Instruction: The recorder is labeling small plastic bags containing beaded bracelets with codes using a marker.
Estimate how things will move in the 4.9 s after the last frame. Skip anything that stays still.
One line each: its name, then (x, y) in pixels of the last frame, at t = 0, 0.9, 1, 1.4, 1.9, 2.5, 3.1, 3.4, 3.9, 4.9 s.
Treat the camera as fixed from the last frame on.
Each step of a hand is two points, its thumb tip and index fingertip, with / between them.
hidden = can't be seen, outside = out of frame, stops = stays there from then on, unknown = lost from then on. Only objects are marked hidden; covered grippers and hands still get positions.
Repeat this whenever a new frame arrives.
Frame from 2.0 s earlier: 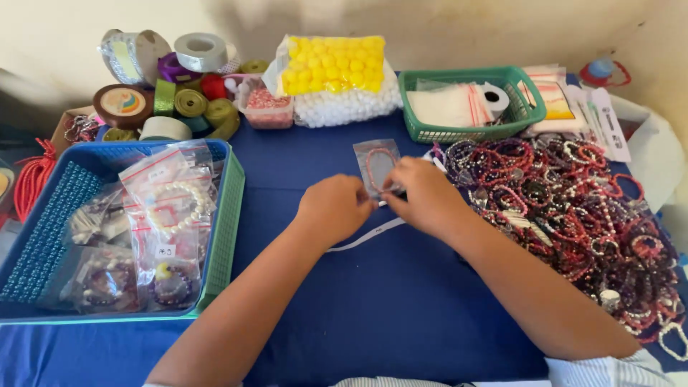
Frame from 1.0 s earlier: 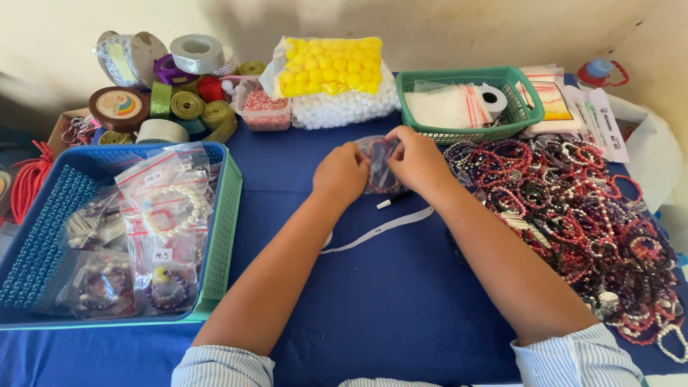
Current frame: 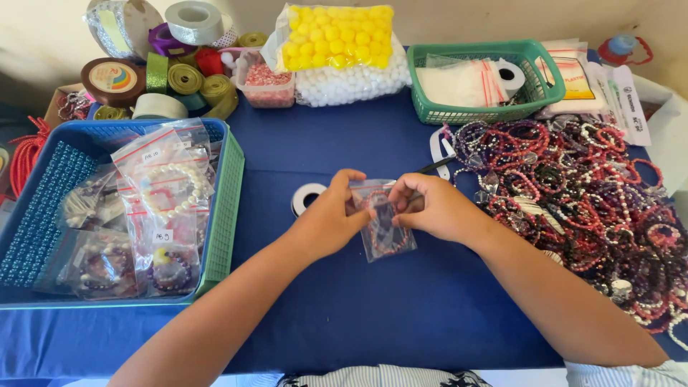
clear zip bag with red beaded bracelet: (384, 220) (387, 231) (387, 231) (387, 231) (387, 231) (387, 231) (387, 231) (387, 231) (387, 231) (382, 181)
white label sticker roll: (308, 200) (299, 183) stops
small white sticker with handwritten code: hidden (371, 189) (372, 188) (372, 183) hidden hidden hidden (378, 175) (395, 160) (398, 151)
left hand: (372, 214)/(362, 179) (363, 186)/(360, 189) (364, 185)/(362, 187) (365, 182)/(364, 184) (360, 182)/(369, 179) (358, 179)/(369, 171) (376, 180)/(376, 172) (373, 179)/(374, 173) (374, 217)/(356, 196) (380, 170)/(372, 150)
right hand: (395, 226)/(393, 206) (384, 191)/(385, 182) (382, 187)/(383, 176) (383, 178)/(386, 176) (372, 188)/(381, 171) (383, 177)/(391, 161) (381, 181)/(385, 158) (384, 176)/(388, 149) (400, 162)/(408, 137) (409, 155)/(417, 133)

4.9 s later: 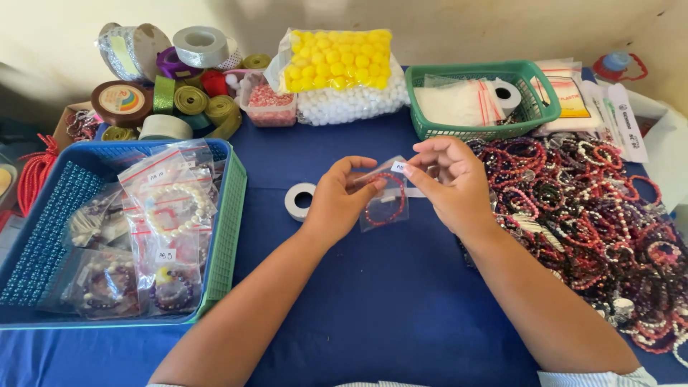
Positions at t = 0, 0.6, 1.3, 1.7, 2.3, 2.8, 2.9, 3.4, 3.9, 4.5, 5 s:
clear zip bag with red beaded bracelet: (383, 197) (384, 195) (382, 195) (381, 194) (382, 194) (383, 192) (382, 192) (385, 189) (385, 183) (303, 178) (190, 211)
small white sticker with handwritten code: (399, 167) (388, 183) (386, 187) (386, 186) (385, 185) (384, 181) (385, 182) (385, 181) (386, 174) (294, 168) (166, 206)
left hand: (381, 186)/(373, 166) (373, 174)/(383, 173) (380, 186)/(383, 169) (381, 186)/(384, 168) (377, 183)/(375, 163) (377, 184)/(369, 164) (378, 185)/(370, 164) (376, 184)/(369, 165) (371, 183)/(369, 171) (275, 193)/(252, 155) (151, 212)/(114, 179)
right hand: (409, 171)/(417, 150) (395, 185)/(403, 165) (393, 184)/(392, 171) (390, 185)/(392, 168) (394, 186)/(411, 142) (392, 188)/(406, 145) (393, 188)/(405, 145) (398, 178)/(407, 148) (399, 179)/(412, 157) (321, 179)/(320, 171) (196, 203)/(196, 191)

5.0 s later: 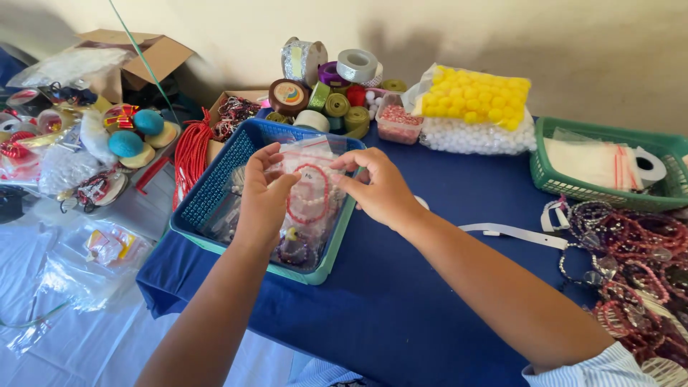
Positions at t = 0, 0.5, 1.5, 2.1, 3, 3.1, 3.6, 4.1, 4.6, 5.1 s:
black marker with white end: hidden hidden (531, 229) (531, 229) (537, 248) (538, 248) (559, 225) (546, 212) (533, 210) (524, 210)
white marker cap: (561, 218) (561, 218) (561, 218) (561, 218) (558, 216) (559, 214) (504, 206) (478, 210) stops
left hand: (298, 178)/(281, 147) (349, 178)/(334, 145) (487, 218)/(496, 214) (500, 209)/(507, 207) (553, 218)/(555, 213) (554, 215)/(554, 210) (498, 213)/(496, 204) (472, 216)/(474, 208) (474, 216)/(476, 208) (474, 211)/(475, 205)
right hand: (335, 179)/(336, 171) (389, 188)/(393, 179) (513, 239)/(514, 228) (515, 246)/(503, 235) (512, 263)/(502, 249) (513, 264)/(503, 249) (532, 233)/(535, 219) (560, 220)/(578, 213) (546, 221)/(561, 214) (533, 222)/(540, 219)

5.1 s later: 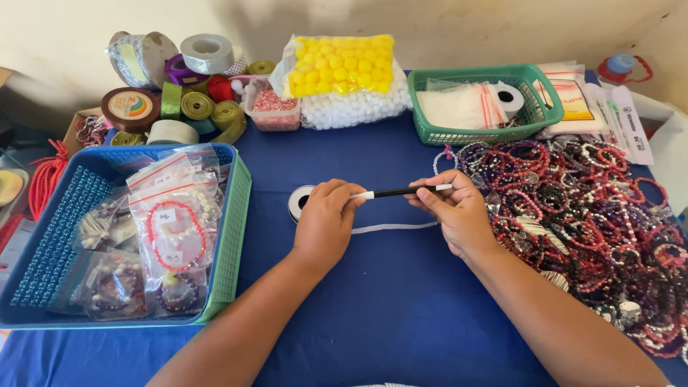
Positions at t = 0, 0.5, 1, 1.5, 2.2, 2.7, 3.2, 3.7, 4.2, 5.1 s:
white label sticker roll: (303, 202) (303, 202) (303, 202) (303, 202) (303, 202) (307, 210) (310, 217) (341, 229) (353, 234) (297, 169)
black marker with white end: (401, 191) (399, 193) (393, 194) (370, 151) (371, 143) stops
white marker cap: (363, 196) (365, 196) (357, 183) (345, 154) (349, 144) (338, 141) stops
left hand: (361, 198)/(361, 192) (362, 194)/(359, 193) (353, 184)/(355, 175) (335, 153)/(340, 149) (334, 145)/(338, 145) (350, 200)/(334, 181) (327, 241)/(319, 210) (331, 241)/(343, 219) (333, 237)/(347, 225) (296, 184)/(298, 172)
right hand: (423, 190)/(429, 185) (423, 190)/(429, 187) (403, 197)/(402, 181) (386, 148)/(380, 145) (386, 142)/(382, 141) (410, 183)/(409, 169) (427, 231)/(426, 210) (411, 210)/(409, 208) (386, 220)/(373, 206) (322, 184)/(310, 171)

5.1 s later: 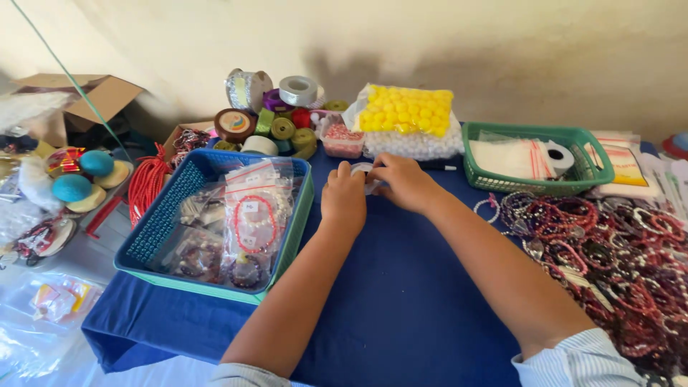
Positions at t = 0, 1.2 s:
left hand: (357, 191)/(360, 182) (390, 196)/(392, 186)
right hand: (378, 195)/(371, 182) (408, 206)/(403, 187)

